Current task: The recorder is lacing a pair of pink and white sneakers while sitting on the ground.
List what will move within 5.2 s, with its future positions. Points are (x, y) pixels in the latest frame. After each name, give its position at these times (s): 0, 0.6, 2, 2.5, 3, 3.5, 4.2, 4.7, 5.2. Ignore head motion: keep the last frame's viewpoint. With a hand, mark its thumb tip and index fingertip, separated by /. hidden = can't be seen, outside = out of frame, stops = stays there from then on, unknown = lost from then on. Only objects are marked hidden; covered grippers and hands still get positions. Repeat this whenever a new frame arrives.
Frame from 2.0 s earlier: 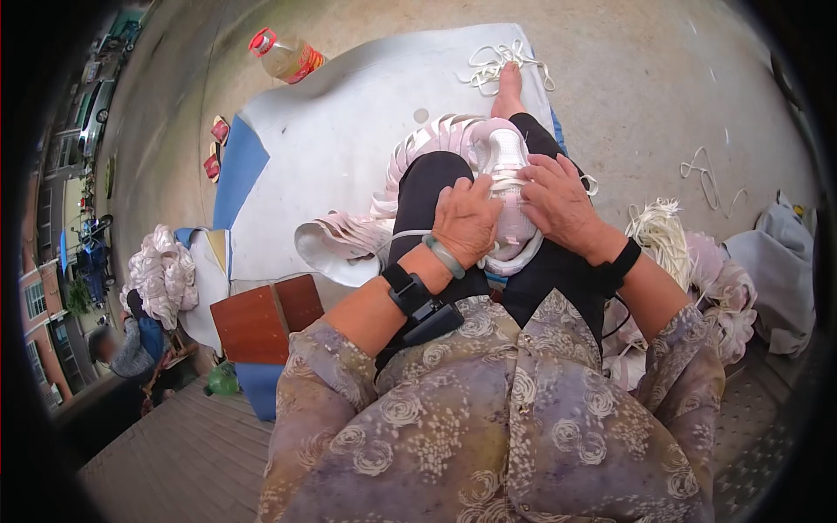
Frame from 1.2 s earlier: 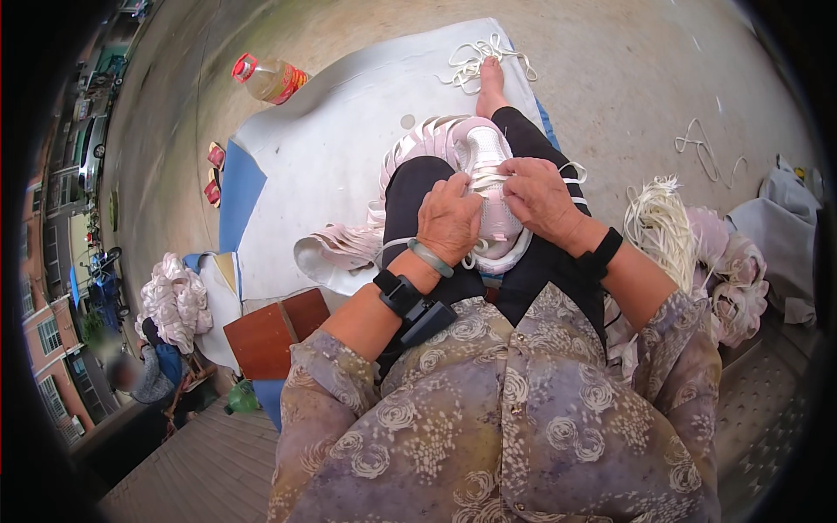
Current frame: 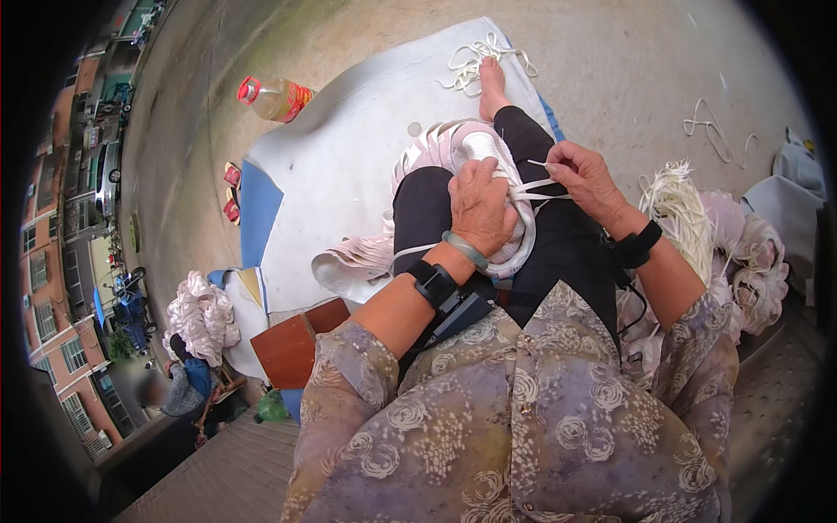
pink and white sneaker upper: (507, 203) (499, 211) (495, 210) stops
white shoelace: (517, 190) (498, 187) (487, 187) (488, 195) (487, 192) (490, 198) (488, 197) (488, 192) (486, 199)
left hand: (507, 205)/(505, 191) (482, 198)/(483, 187) (478, 214)/(481, 200) (450, 219)/(446, 215) (333, 245)/(327, 234) (418, 212)/(414, 215) (419, 237)/(415, 241) (469, 207)/(456, 203) (439, 211)/(437, 215)
right hand: (550, 166)/(553, 167) (516, 191)/(514, 189) (497, 198)/(498, 196) (524, 222)/(506, 192) (519, 207)/(511, 190) (544, 194)/(541, 191) (541, 213)/(542, 205) (515, 225)/(517, 204) (538, 211)/(531, 192)

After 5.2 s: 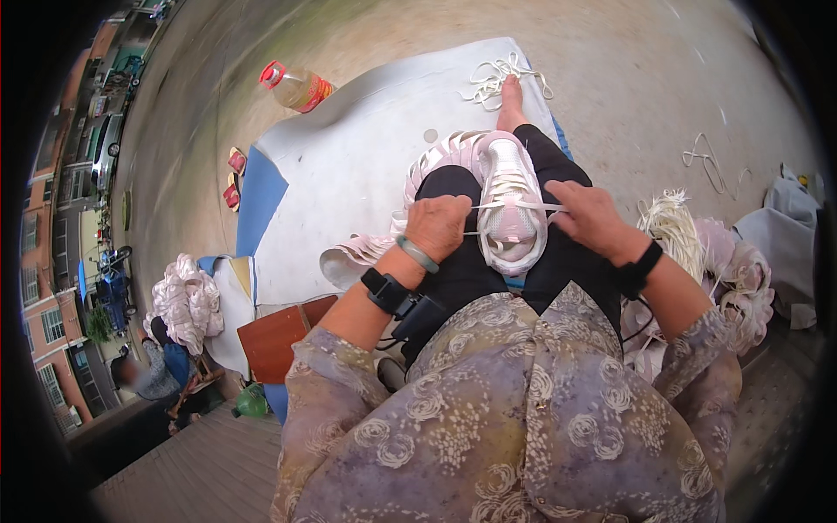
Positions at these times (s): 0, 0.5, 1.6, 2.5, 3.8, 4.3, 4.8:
pink and white sneaker upper: (510, 209) (510, 209) (510, 209) (516, 210) (524, 203) (526, 200) (515, 197)
white shoelace: (509, 201) (509, 201) (512, 199) (515, 194) (520, 197) (528, 194) (513, 186)
left hand: (463, 209)/(460, 212) (322, 222)/(325, 221) (426, 240)/(423, 250) (483, 192)/(482, 202) (495, 201)/(496, 210) (507, 200)/(499, 205) (503, 222)/(492, 204)
right hand: (555, 216)/(551, 198) (657, 225)/(655, 216) (607, 226)/(607, 242) (549, 196)/(548, 196) (557, 228)/(571, 225) (556, 229)/(572, 224) (519, 218)/(522, 214)

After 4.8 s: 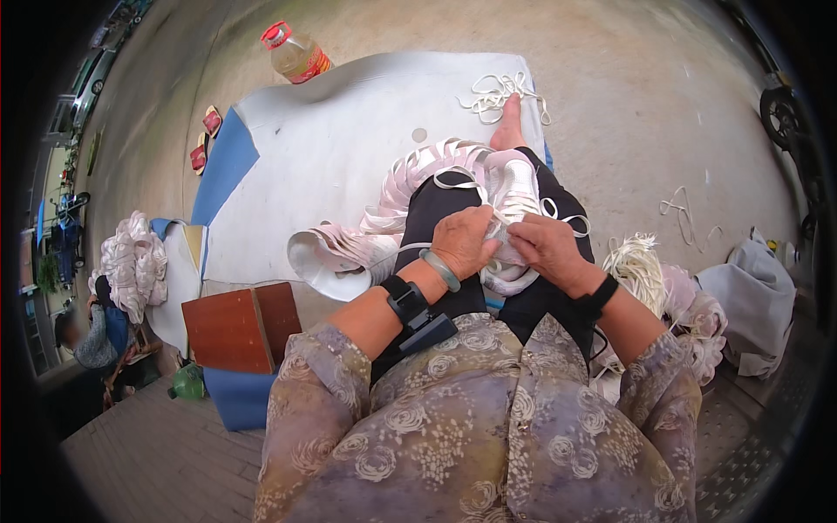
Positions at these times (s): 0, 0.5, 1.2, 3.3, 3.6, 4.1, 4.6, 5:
pink and white sneaker upper: (513, 217) (515, 216) (511, 219) (530, 224) (531, 224) (533, 226) (534, 230) (520, 232)
white shoelace: (515, 207) (514, 205) (513, 205) (532, 212) (532, 211) (533, 212) (529, 213) (497, 216)
left hand: (497, 241)/(490, 220) (494, 234)/(491, 227) (489, 237)/(494, 222) (520, 234)/(521, 226) (524, 237)/(526, 224) (525, 237)/(525, 231) (508, 240)/(507, 239) (332, 289)/(331, 288)
right hand: (515, 240)/(518, 236) (505, 230)/(506, 223) (508, 231)/(513, 235) (529, 244)/(541, 226) (534, 241)/(539, 231) (536, 242)/(544, 232) (537, 245)/(550, 222) (533, 243)/(547, 214)

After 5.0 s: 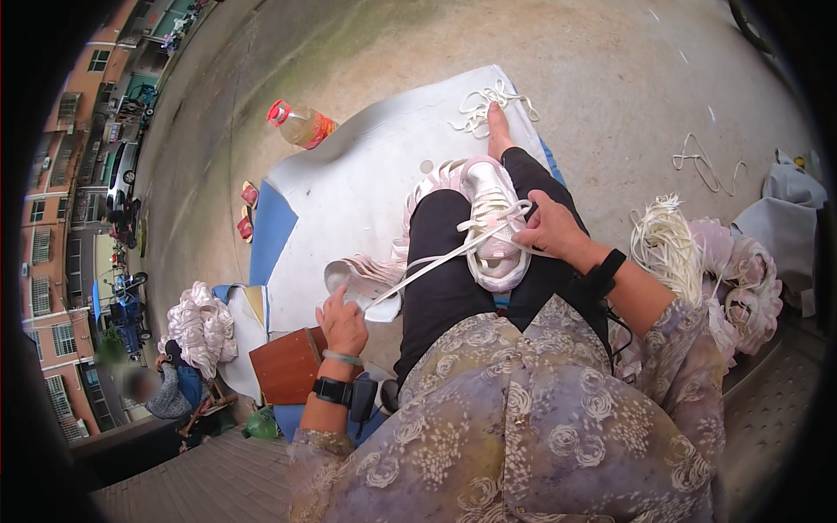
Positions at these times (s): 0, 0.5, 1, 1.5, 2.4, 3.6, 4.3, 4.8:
white shoelace: (492, 220) (490, 219) (490, 217) (489, 225) (491, 229) (475, 250) (488, 224) (490, 212)
left hand: (361, 313)/(360, 312) (415, 265)/(411, 250) (460, 251)/(455, 245) (439, 292)/(430, 291) (423, 275)/(417, 273) (440, 324)/(426, 318) (351, 267)/(351, 266) (333, 220)/(339, 228)
right hand: (520, 233)/(529, 203) (519, 199)/(515, 200) (514, 205)/(518, 209) (516, 236)/(513, 214) (567, 233)/(569, 231) (471, 224)/(469, 220) (614, 238)/(619, 241) (613, 170)/(618, 182)

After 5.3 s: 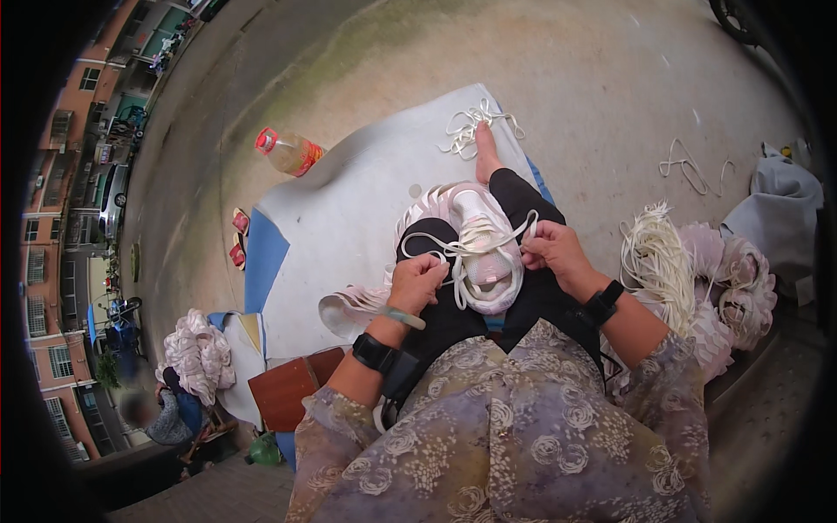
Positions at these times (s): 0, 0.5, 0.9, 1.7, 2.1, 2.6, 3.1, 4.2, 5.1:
left hand: (446, 266)/(444, 276) (448, 263)/(447, 270) (452, 256)/(453, 261) (465, 257)/(462, 262) (470, 262)/(466, 262) (469, 270)/(461, 272) (470, 268)/(460, 273) (492, 284)/(487, 286) (339, 314)/(322, 310)
right hand: (524, 240)/(525, 244) (512, 242)/(512, 245) (515, 259)/(522, 251) (539, 257)/(540, 251) (531, 256)/(538, 251) (481, 270)/(477, 277) (571, 283)/(577, 293) (517, 261)/(521, 256) (523, 265)/(525, 254)

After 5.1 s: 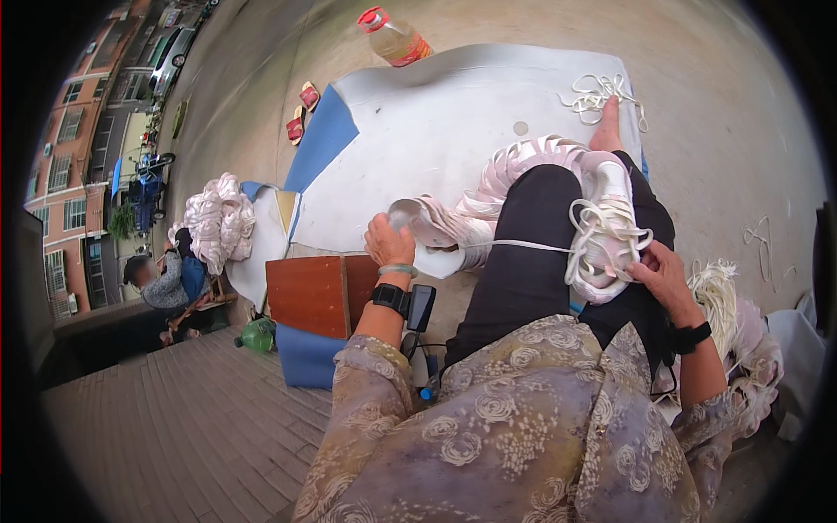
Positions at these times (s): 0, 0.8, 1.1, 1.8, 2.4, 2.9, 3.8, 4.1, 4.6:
pink and white sneaker upper: (604, 233) (620, 233) (631, 242) (640, 242) (629, 239) (640, 246) (627, 242) (623, 233) (618, 231)
nested stack of pink and white shoe uppers: (494, 183) (483, 185) (475, 179) (500, 191) (489, 179) (503, 177) (476, 180) (436, 221) (438, 248)
left hand: (404, 228)/(388, 217) (416, 216)/(420, 197) (414, 234)/(417, 214) (428, 231)/(428, 233) (449, 222)/(447, 222) (445, 231)/(442, 222) (381, 220)/(387, 214) (329, 257)/(331, 246) (396, 245)/(397, 246)
right hand: (630, 265)/(632, 254) (645, 266)/(641, 250) (653, 268)/(648, 253) (660, 261)/(653, 260) (657, 261)/(651, 263) (655, 258)/(648, 258) (651, 257)/(644, 261) (649, 252)/(645, 259) (647, 246)/(641, 247)

